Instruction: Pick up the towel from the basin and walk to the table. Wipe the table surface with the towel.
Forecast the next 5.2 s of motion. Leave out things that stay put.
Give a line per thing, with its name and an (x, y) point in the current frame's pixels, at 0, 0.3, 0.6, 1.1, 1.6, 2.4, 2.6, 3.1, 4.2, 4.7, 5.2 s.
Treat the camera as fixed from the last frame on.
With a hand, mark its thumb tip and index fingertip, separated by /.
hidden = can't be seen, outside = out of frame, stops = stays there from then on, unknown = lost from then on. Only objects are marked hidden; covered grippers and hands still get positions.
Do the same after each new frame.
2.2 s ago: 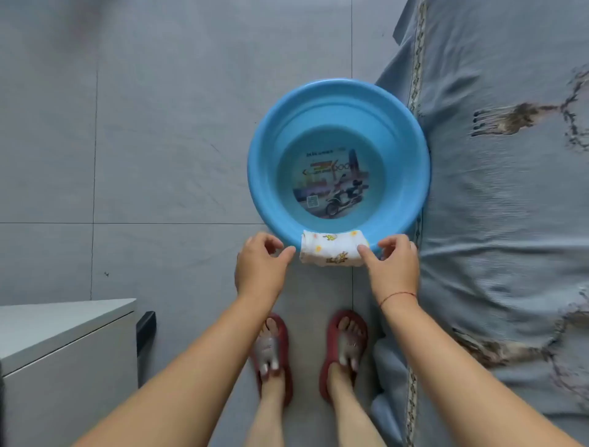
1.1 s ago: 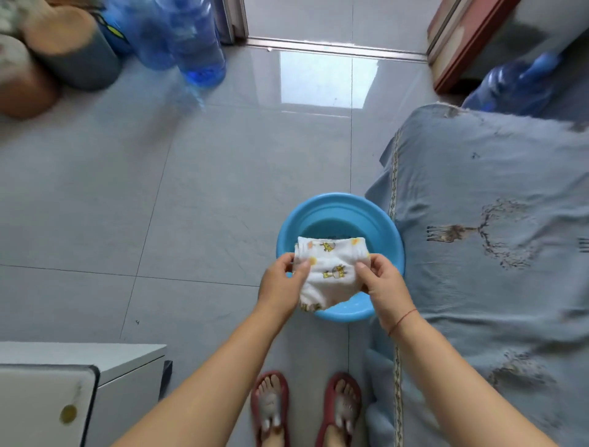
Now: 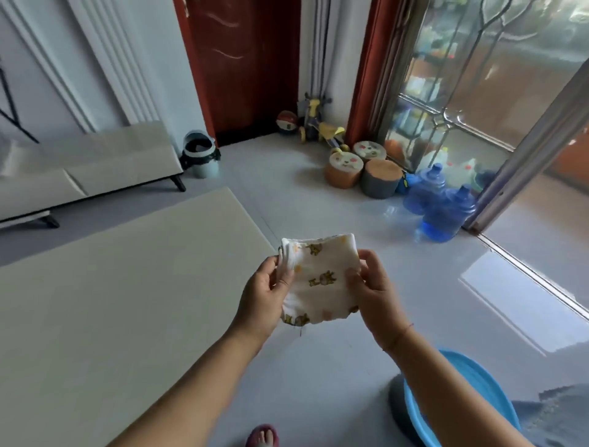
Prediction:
white patterned towel: (319, 279) (159, 328) outside outside outside outside outside outside outside outside outside
left hand: (294, 263)/(300, 267) (120, 325)/(130, 326) outside outside outside outside outside outside outside outside outside
right hand: (351, 271)/(345, 266) (197, 306)/(187, 301) outside outside outside outside outside outside outside outside outside

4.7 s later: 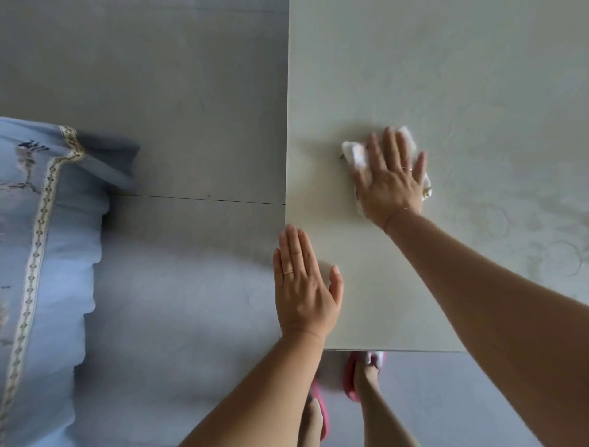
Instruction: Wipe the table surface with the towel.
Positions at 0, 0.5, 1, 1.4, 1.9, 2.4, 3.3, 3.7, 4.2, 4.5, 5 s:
white patterned towel: (388, 172) (383, 143) (362, 108) (374, 81) (324, 82) (306, 86) (331, 27) (308, 13) outside outside outside
left hand: (329, 265)/(296, 233) (333, 249)/(301, 219) (338, 176)/(308, 146) (335, 178)/(307, 146) (334, 180)/(306, 147) (333, 182)/(306, 150) (340, 87)/(313, 61) stops
right hand: (357, 166)/(374, 137) (362, 132)/(381, 106) (336, 101)/(350, 74) (349, 73)/(365, 49) (305, 85)/(307, 58) (288, 95)/(285, 65) (315, 36)/(312, 6) (291, 18)/outside outside outside outside

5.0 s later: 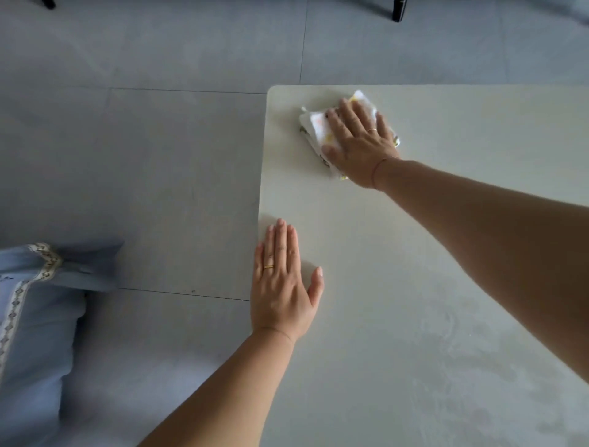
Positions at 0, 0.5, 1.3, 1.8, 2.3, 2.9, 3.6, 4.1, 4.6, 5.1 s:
white patterned towel: (348, 135) (434, 121) (368, 193) (380, 238) (443, 281) (443, 349) (446, 397) outside outside outside
left hand: (316, 267)/(287, 230) (348, 277)/(319, 239) (349, 280)/(321, 239) (344, 278)/(320, 239) (346, 302)/(325, 261) (350, 382)/(328, 335) (335, 398)/(331, 348) outside/(312, 414) outside/(311, 419) outside/(351, 426)
right hand: (327, 143)/(331, 110) (402, 117)/(425, 91) (344, 197)/(351, 163) (361, 254)/(359, 216) (418, 290)/(419, 249) (412, 347)/(433, 307) (419, 405)/(421, 356) outside/(443, 413) outside outside

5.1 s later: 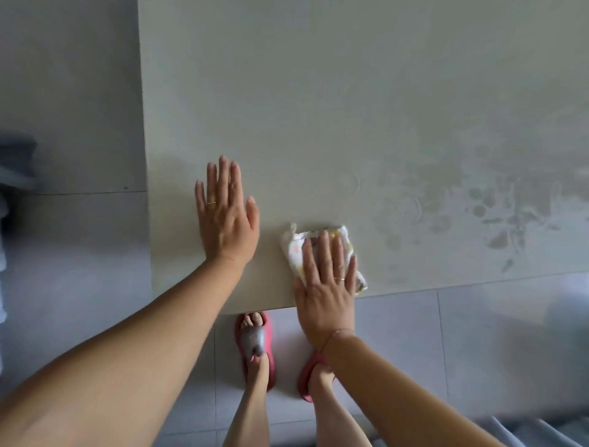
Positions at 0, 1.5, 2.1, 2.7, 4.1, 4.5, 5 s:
white patterned towel: (324, 263) (337, 192) (394, 132) (330, 103) outside outside outside
left hand: (247, 198)/(231, 165) (284, 206)/(265, 178) (309, 134)/(293, 103) (303, 134)/(288, 113) (308, 51)/(290, 27) (308, 51)/(289, 30) (306, 11)/outside
right hand: (299, 280)/(309, 240) (327, 207)/(321, 176) (375, 132)/(391, 106) (308, 117)/(311, 86) (338, 8)/outside outside outside

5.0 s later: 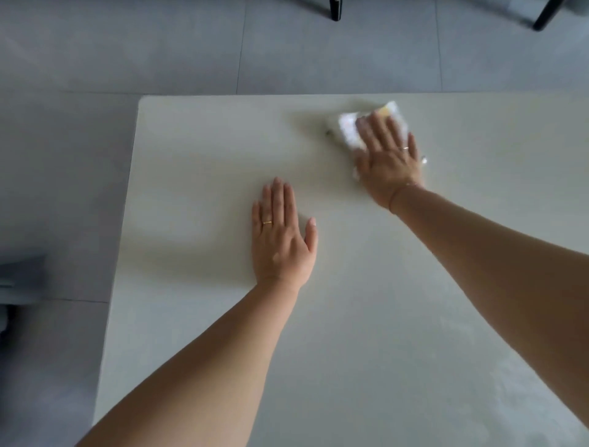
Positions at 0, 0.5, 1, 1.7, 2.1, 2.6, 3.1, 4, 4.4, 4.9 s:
white patterned towel: (377, 140) (370, 115) (396, 113) (411, 126) (398, 185) (442, 224) (422, 271) (426, 354) (423, 384) (503, 386)
left hand: (308, 220)/(283, 187) (308, 220)/(283, 187) (308, 220)/(283, 187) (363, 250)/(341, 213) (366, 250)/(341, 213) (361, 256)/(335, 219) (375, 301)/(352, 264) (358, 298)/(355, 261) (360, 297)/(355, 262) (387, 442)/(370, 388)
right hand: (361, 149)/(363, 119) (349, 120)/(363, 89) (371, 119)/(387, 91) (401, 139)/(397, 111) (385, 207)/(379, 176) (430, 244)/(425, 210) (389, 274)/(398, 239) (392, 363)/(392, 320) (390, 387)/(393, 343) (470, 380)/(480, 342)

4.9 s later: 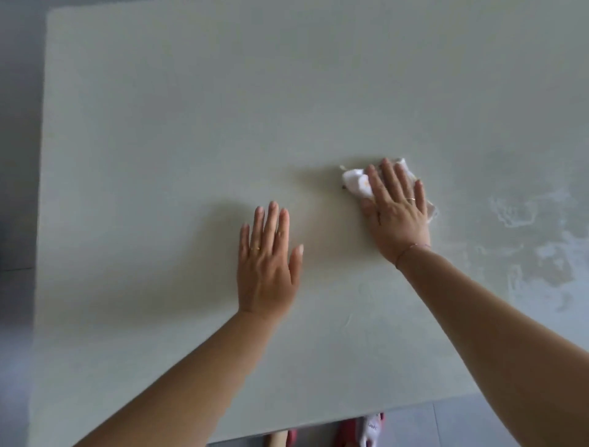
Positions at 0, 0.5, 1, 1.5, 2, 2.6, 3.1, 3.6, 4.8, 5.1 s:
white patterned towel: (389, 194) (413, 241) (429, 291) (414, 352) (499, 331) (474, 323) (400, 289) (411, 268) (406, 130) (441, 79)
left hand: (296, 244)/(282, 213) (295, 255)/(284, 223) (295, 265)/(278, 232) (302, 288)/(283, 254) (362, 297)/(337, 260) (358, 298)/(336, 261) (358, 298)/(334, 261) (359, 276)/(335, 248) (365, 183)/(348, 164) (365, 114)/(349, 86)
right hand: (365, 197)/(370, 167) (393, 251)/(393, 218) (411, 304)/(412, 269) (404, 380)/(394, 341) (487, 336)/(484, 298) (448, 331)/(459, 292) (386, 307)/(387, 268) (399, 294)/(387, 258) (390, 146)/(393, 112) (428, 86)/(433, 57)

